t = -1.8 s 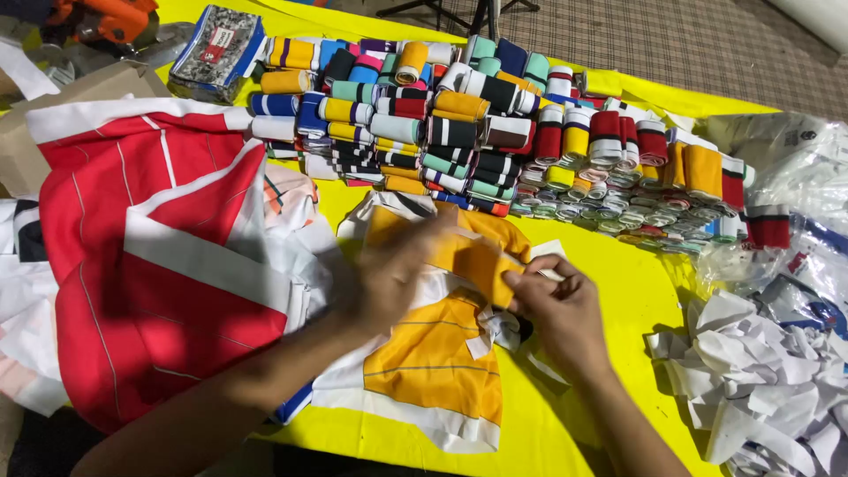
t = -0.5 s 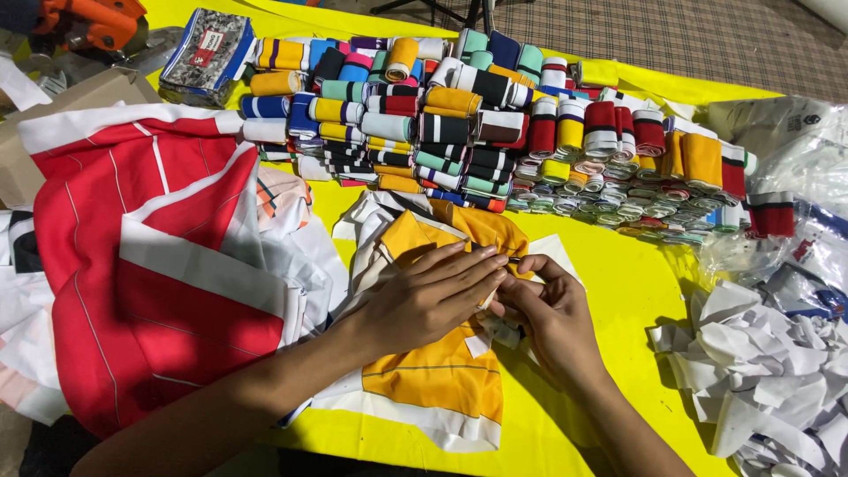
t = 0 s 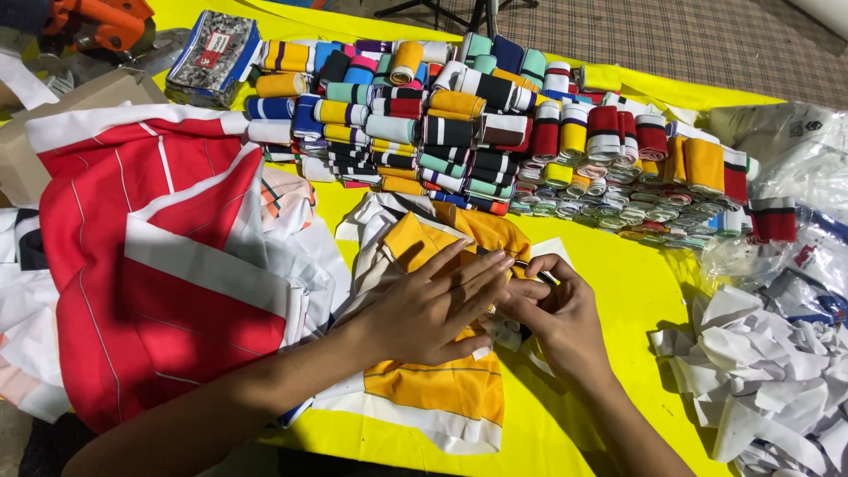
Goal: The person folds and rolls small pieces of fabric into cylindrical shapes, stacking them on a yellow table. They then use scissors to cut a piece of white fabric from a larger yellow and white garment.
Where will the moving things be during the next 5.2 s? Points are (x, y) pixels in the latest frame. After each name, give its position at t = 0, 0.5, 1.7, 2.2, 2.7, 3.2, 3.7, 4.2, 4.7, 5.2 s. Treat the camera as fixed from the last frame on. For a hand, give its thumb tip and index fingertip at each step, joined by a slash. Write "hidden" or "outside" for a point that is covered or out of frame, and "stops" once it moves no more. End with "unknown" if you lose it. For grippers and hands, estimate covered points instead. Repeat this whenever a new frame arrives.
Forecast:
yellow fabric strip with white edge: (435, 257) (466, 319) (469, 305) (463, 274) (466, 284) (470, 283) (467, 276) (465, 275) (463, 268) (459, 262)
left hand: (497, 339)/(518, 278) (463, 355)/(479, 279) (467, 388)/(410, 400) (455, 260)/(459, 227) (451, 263)/(461, 242) (449, 264)/(463, 269) (460, 268)/(466, 228) (447, 260)/(468, 252) (458, 263)/(470, 237) (457, 260)/(464, 233)
right hand: (498, 297)/(523, 273) (519, 344)/(545, 320) (513, 262)/(501, 231) (467, 258)/(480, 231) (485, 268)/(480, 251) (490, 266)/(482, 260) (483, 266)/(490, 236) (483, 266)/(476, 247) (483, 260)/(484, 229) (483, 263)/(477, 214)

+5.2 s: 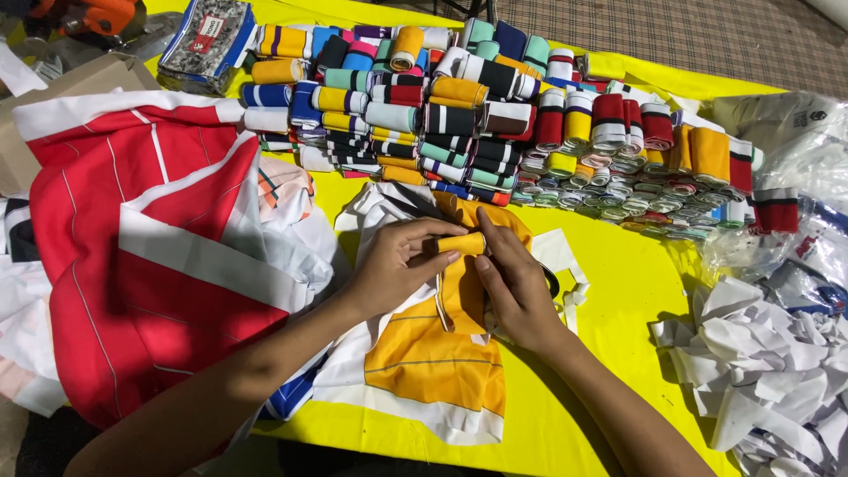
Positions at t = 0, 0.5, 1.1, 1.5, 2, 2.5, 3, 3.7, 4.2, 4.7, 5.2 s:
left hand: (459, 254)/(466, 227) (463, 261)/(471, 231) (462, 269)/(471, 239) (450, 253)/(467, 238) (462, 257)/(465, 221) (453, 259)/(463, 246) (460, 261)/(465, 212) (456, 256)/(464, 233) stops
right hand: (486, 258)/(480, 208) (474, 268)/(472, 246) (486, 256)/(489, 240) (489, 261)/(483, 250) (480, 264)/(488, 226) (483, 265)/(476, 245) (475, 262)/(471, 244) (471, 265)/(467, 247) (481, 263)/(470, 248) (474, 262)/(479, 240) (469, 274)/(477, 248)

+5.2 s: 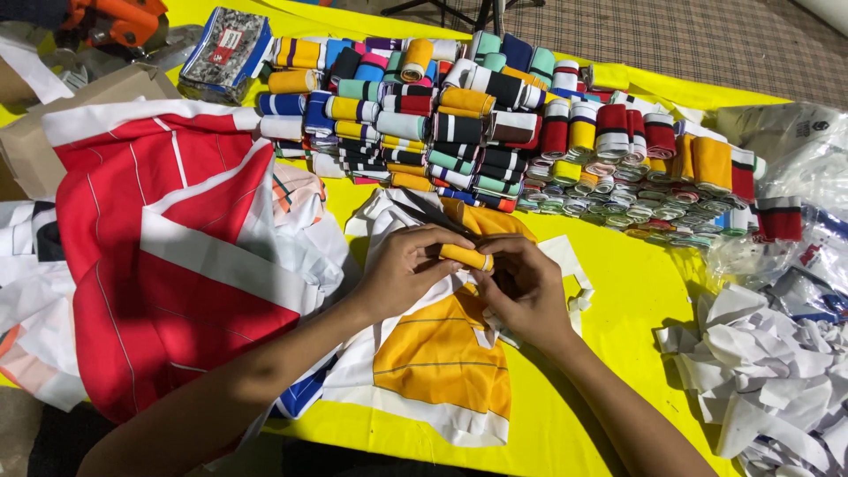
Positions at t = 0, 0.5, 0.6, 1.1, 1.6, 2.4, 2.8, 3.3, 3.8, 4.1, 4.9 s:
yellow fabric strip with white edge: (465, 257) (485, 241) (503, 223) (602, 69) (607, 71) (591, 100) (600, 102) stops
red fabric roll with black and white band: (612, 131) (612, 131) (612, 131) (612, 131) (612, 131) (612, 131) (612, 131) (612, 131) (612, 131) (612, 131) (643, 125)
left hand: (461, 263)/(471, 241) (475, 244)/(494, 220) (493, 223)/(513, 199) (596, 59)/(607, 41) (600, 54)/(611, 48) (595, 78)/(602, 82) (614, 43)/(622, 46) (468, 260)/(476, 250) (476, 274)/(485, 253) (506, 267)/(489, 263) (625, 131)/(661, 83)
right hand: (475, 275)/(482, 251) (493, 250)/(502, 226) (514, 235)/(524, 206) (621, 66)/(619, 52) (634, 68)/(629, 61) (629, 86)/(618, 82) (658, 62)/(646, 58) (556, 276)/(554, 274) (502, 287)/(515, 286) (535, 261)/(549, 260) (649, 149)/(664, 115)

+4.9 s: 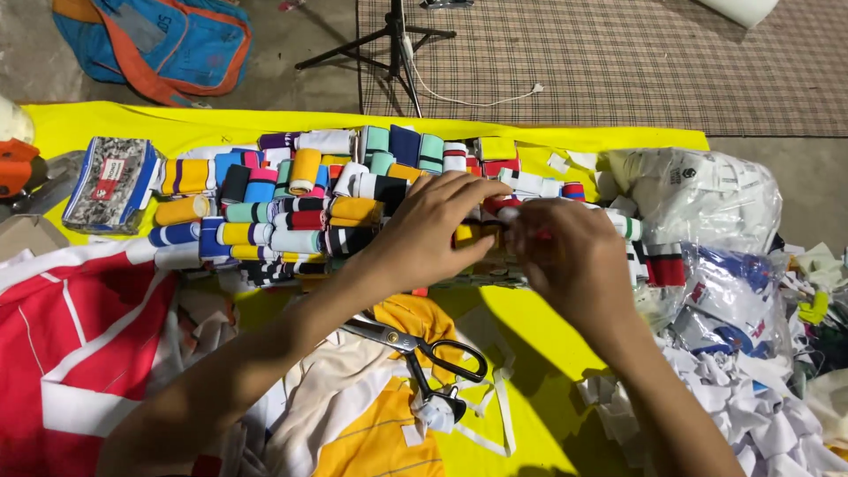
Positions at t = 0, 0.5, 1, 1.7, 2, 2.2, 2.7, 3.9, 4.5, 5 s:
red fabric roll with black and white band: (510, 219) (530, 165) (534, 161) (522, 179) stops
wide golden-yellow fabric roll: (584, 245) (584, 245) (584, 245) (584, 245) (584, 245) (584, 245) (589, 249) (592, 245) (540, 211) (479, 206)
left hand: (487, 239)/(509, 193) (508, 174)/(524, 154) (519, 152)/(525, 151) (512, 164)/(513, 164) (518, 149)/(518, 159) (518, 153)/(519, 161) (563, 275)/(587, 241) (614, 218)/(613, 213) (530, 165)/(533, 162) (476, 186)/(500, 179)
right hand: (516, 246)/(520, 217) (553, 179)/(549, 148) (552, 170)/(553, 154) (547, 183)/(540, 173) (543, 183)/(539, 172) (533, 208)/(530, 193) (587, 290)/(592, 242) (622, 246)/(630, 231) (577, 193)/(578, 178) (519, 235)/(501, 210)

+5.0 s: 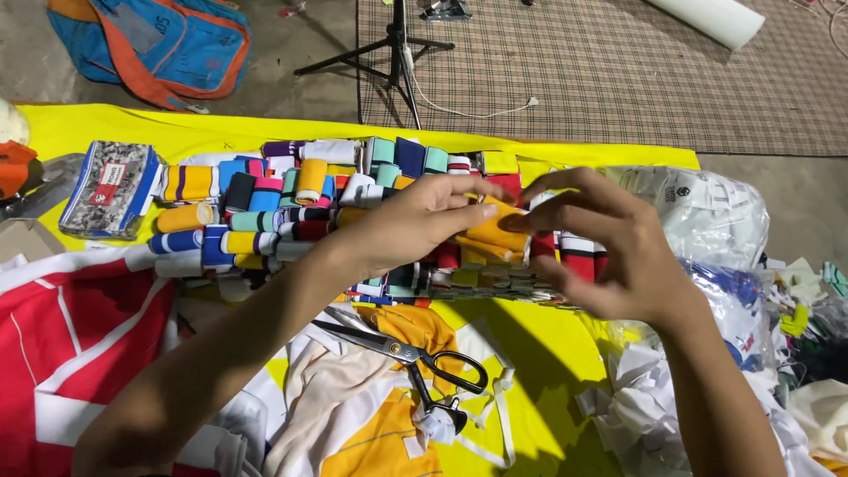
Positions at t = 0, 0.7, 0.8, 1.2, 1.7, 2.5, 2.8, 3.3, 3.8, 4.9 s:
wide golden-yellow fabric roll: (496, 229) (593, 180) (591, 178) (536, 161) (500, 160) (506, 171) stops
left hand: (494, 210)/(515, 203) (578, 182)/(585, 164) (573, 181)/(579, 163) (515, 156)/(515, 152) (494, 155)/(491, 152) (505, 166)/(507, 163) (496, 213)/(504, 194) (474, 196)/(463, 205) (391, 191)/(389, 198) (447, 278)/(468, 229)
right hand: (540, 261)/(519, 235) (601, 185)/(601, 170) (599, 174)/(593, 161) (544, 157)/(539, 144) (505, 149)/(499, 136) (522, 161)/(528, 137) (520, 221)/(513, 205) (510, 224)/(504, 205) (459, 226)/(463, 212) (483, 286)/(487, 245)

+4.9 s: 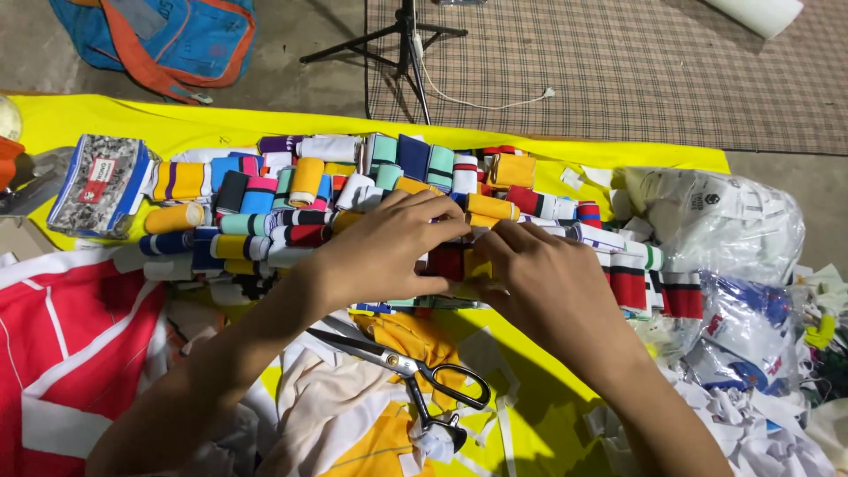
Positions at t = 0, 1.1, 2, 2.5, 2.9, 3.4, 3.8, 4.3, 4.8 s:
yellow fabric roll with purple and white band: (477, 258) (536, 163) (459, 155) (454, 168) (460, 170) (467, 173) stops
wide red fabric roll with black and white band: (590, 276) (590, 276) (590, 276) (590, 276) (590, 276) (590, 276) (590, 276) (601, 283) (625, 200)
left hand: (448, 286)/(471, 233) (524, 176)/(546, 152) (460, 177)/(453, 165) (447, 184)/(446, 169) (463, 187)/(467, 180) (565, 259)/(565, 236) (557, 269)/(562, 232) (557, 279)/(579, 248) (629, 225)/(622, 198)
right hand: (486, 295)/(491, 251) (554, 176)/(547, 159) (460, 158)/(457, 140) (476, 184)/(468, 168) (501, 203)/(500, 184) (627, 274)/(616, 261) (608, 290)/(589, 246) (607, 296)/(599, 257) (627, 216)/(637, 188)

